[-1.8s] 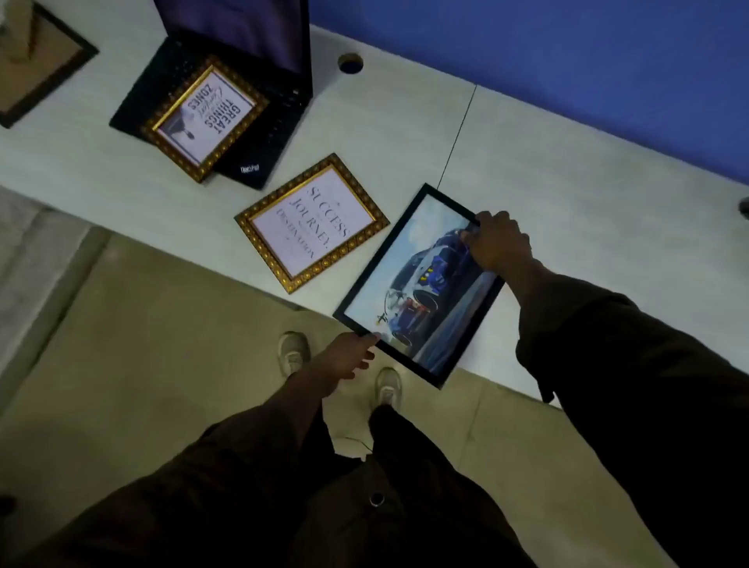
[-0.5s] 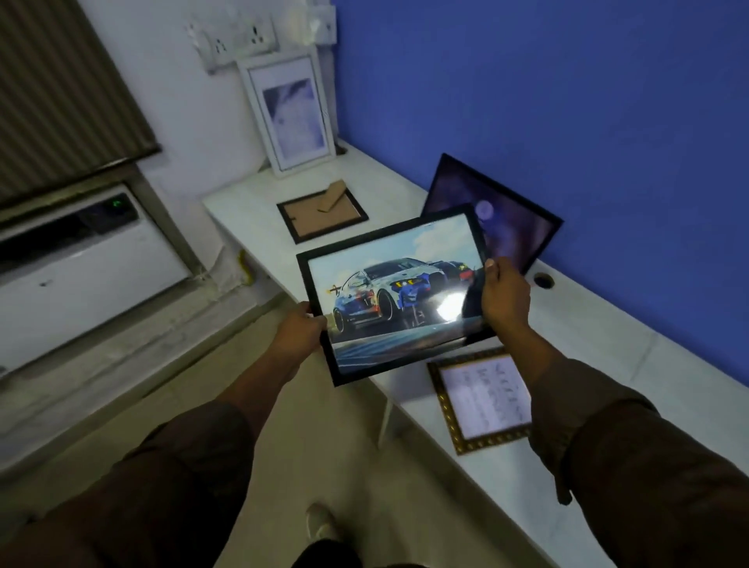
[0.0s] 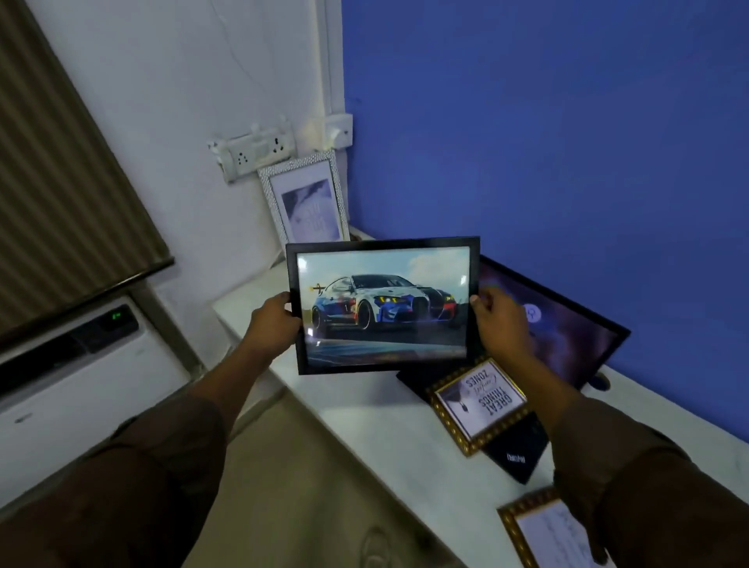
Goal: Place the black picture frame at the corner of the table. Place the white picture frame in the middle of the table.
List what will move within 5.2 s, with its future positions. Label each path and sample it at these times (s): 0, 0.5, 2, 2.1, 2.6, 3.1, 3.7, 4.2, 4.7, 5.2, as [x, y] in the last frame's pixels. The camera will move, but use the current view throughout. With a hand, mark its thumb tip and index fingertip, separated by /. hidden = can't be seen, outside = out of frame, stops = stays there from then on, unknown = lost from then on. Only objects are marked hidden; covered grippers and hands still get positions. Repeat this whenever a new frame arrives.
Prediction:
black frame with car picture: [384, 305] [375, 217] [426, 244] stops
white patterned 'Small Steps' frame: [308, 207] [308, 207] [308, 207] [308, 207] [308, 207] [308, 207] [308, 207] [304, 210] [341, 202] [447, 229]
left hand: [298, 323]/[301, 303] [308, 216]/[309, 204] [382, 234]/[387, 222] [385, 234]/[389, 221] [386, 234]/[382, 221] [341, 247]/[331, 242] [281, 243]/[275, 242] [276, 233]/[277, 238] [296, 199]/[300, 204] [419, 185]/[418, 196]
right hand: [477, 298]/[476, 296] [448, 224]/[449, 224] [447, 251]/[467, 253] [448, 253]/[467, 255] [440, 266]/[466, 268] [385, 250]/[406, 247] [338, 217]/[348, 213] [341, 212]/[342, 213] [375, 231]/[369, 232] [535, 216]/[545, 222]

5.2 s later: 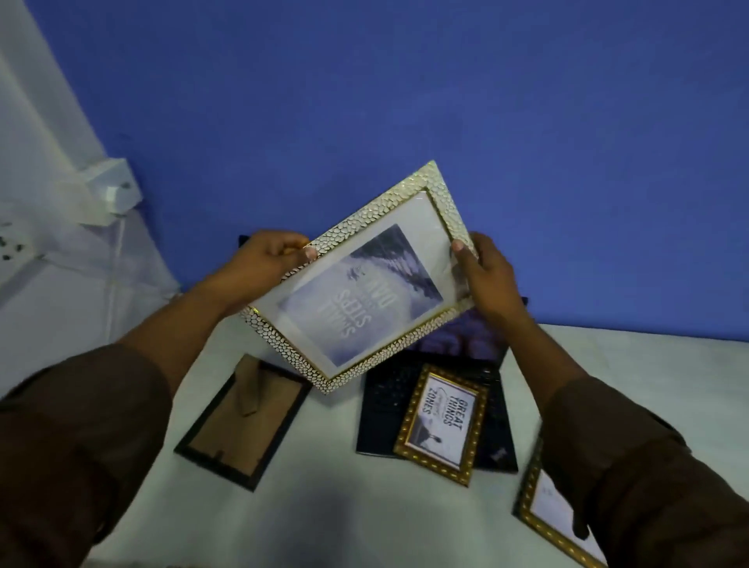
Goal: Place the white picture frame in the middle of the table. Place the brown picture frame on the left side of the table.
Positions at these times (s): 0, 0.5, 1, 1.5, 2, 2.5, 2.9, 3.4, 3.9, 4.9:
white patterned 'Small Steps' frame: [365, 285] [503, 274] [605, 262] [656, 261] [618, 287] [585, 297] stops
brown-gold 'Success is a Journey' frame: [559, 512] [559, 512] [559, 512] [559, 512] [559, 512] [559, 512] [559, 512] [559, 512] [559, 501] [381, 442]
left hand: [316, 249]/[317, 262] [446, 254]/[448, 258] [552, 313]/[552, 314] [603, 292]/[604, 288] [582, 287]/[583, 282] [551, 293]/[538, 292] [554, 294]/[539, 285] [576, 382]/[542, 371] [557, 456]/[547, 469] [322, 456]/[331, 455]
right hand: [458, 243]/[460, 241] [610, 266]/[593, 283] [705, 317]/[677, 315] outside/[738, 314] [664, 338]/[663, 328] [626, 334]/[620, 327] [624, 330]/[621, 326] [652, 405]/[651, 397] [641, 499]/[640, 506] [431, 408]/[428, 429]

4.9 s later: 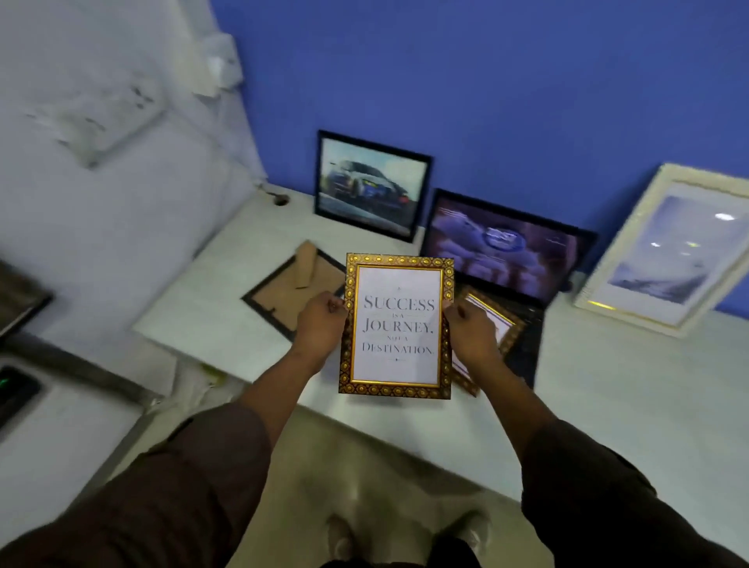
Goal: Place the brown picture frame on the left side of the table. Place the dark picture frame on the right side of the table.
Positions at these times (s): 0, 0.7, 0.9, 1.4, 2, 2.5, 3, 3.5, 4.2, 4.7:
brown-gold 'Success is a Journey' frame: [397, 326] [257, 242] [250, 229] [235, 225] [222, 222] [220, 219] [215, 213] stops
dark 'Stay Focused' frame: [295, 293] [295, 293] [295, 293] [295, 293] [295, 293] [295, 293] [299, 297] [304, 298] [300, 265] [329, 234]
left hand: [340, 311]/[347, 313] [182, 238]/[183, 240] [181, 226]/[185, 226] [177, 223]/[182, 223] [168, 223]/[177, 221] [187, 226]/[181, 232] [253, 284]/[240, 283] [252, 288]/[247, 290] [234, 241]/[241, 239] [272, 200]/[283, 191]
right hand: [447, 302]/[439, 320] [279, 204]/[289, 225] [272, 190]/[281, 210] [253, 182]/[260, 197] [237, 179]/[238, 185] [248, 192]/[256, 187] [330, 257]/[341, 250] [341, 281]/[350, 276] [347, 254]/[342, 258] [365, 257]/[362, 259]

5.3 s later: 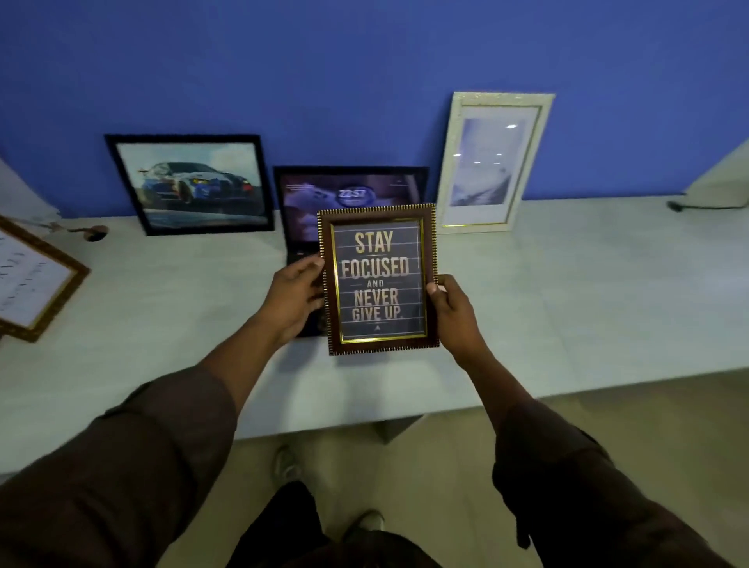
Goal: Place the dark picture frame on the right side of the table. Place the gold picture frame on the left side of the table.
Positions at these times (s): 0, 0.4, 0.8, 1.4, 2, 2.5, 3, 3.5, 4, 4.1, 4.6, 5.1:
dark 'Stay Focused' frame: [379, 280] [462, 261] [514, 254] [512, 250] [510, 256] [519, 254] [519, 254] [519, 254] [519, 254] [519, 254] hidden hidden
small gold 'Great Things' frame: [363, 290] [363, 290] [363, 290] [363, 290] [363, 290] [363, 290] [363, 290] [365, 298] [331, 296] [312, 299] [190, 288] [145, 294]
left hand: [321, 262]/[333, 259] [433, 236]/[451, 259] [493, 232]/[494, 253] [476, 231]/[493, 236] [463, 238]/[469, 258] [386, 268]/[391, 283] [318, 297]/[316, 308] [341, 282]/[349, 292] [279, 262]/[274, 274] [266, 270]/[272, 286] [117, 306]/[145, 305] [29, 288]/[109, 291]
right hand: [432, 283]/[425, 285] [519, 266]/[507, 267] [570, 261]/[557, 267] [554, 258]/[548, 265] [551, 266]/[551, 260] [492, 305]/[498, 300] [412, 300]/[415, 297] [392, 289]/[391, 291] [349, 257]/[339, 259] [324, 254]/[313, 257] [222, 222]/[219, 238] [150, 218]/[158, 247]

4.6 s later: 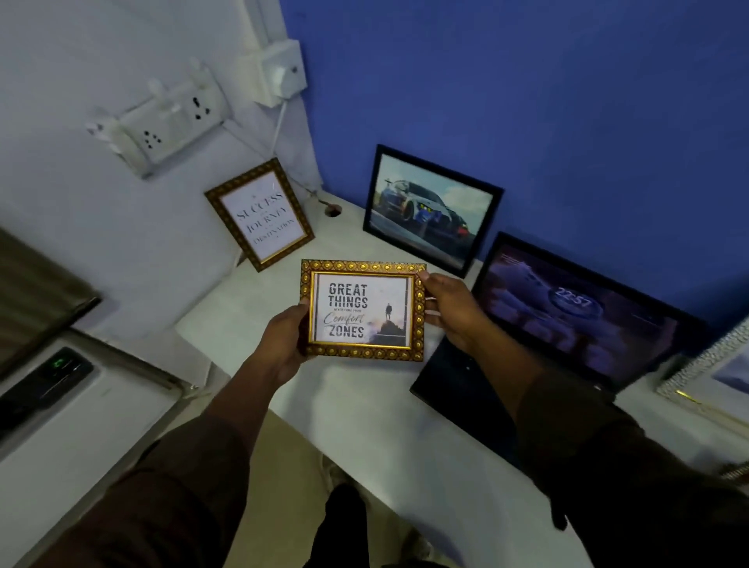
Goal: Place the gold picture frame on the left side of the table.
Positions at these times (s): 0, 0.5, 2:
small gold 'Great Things' frame: [363, 310] [331, 289] [338, 285]
left hand: [306, 301]/[324, 308] [269, 252]/[311, 276] [276, 259]/[298, 276]
right hand: [421, 274]/[410, 285] [369, 236]/[361, 260] [391, 241]/[374, 255]

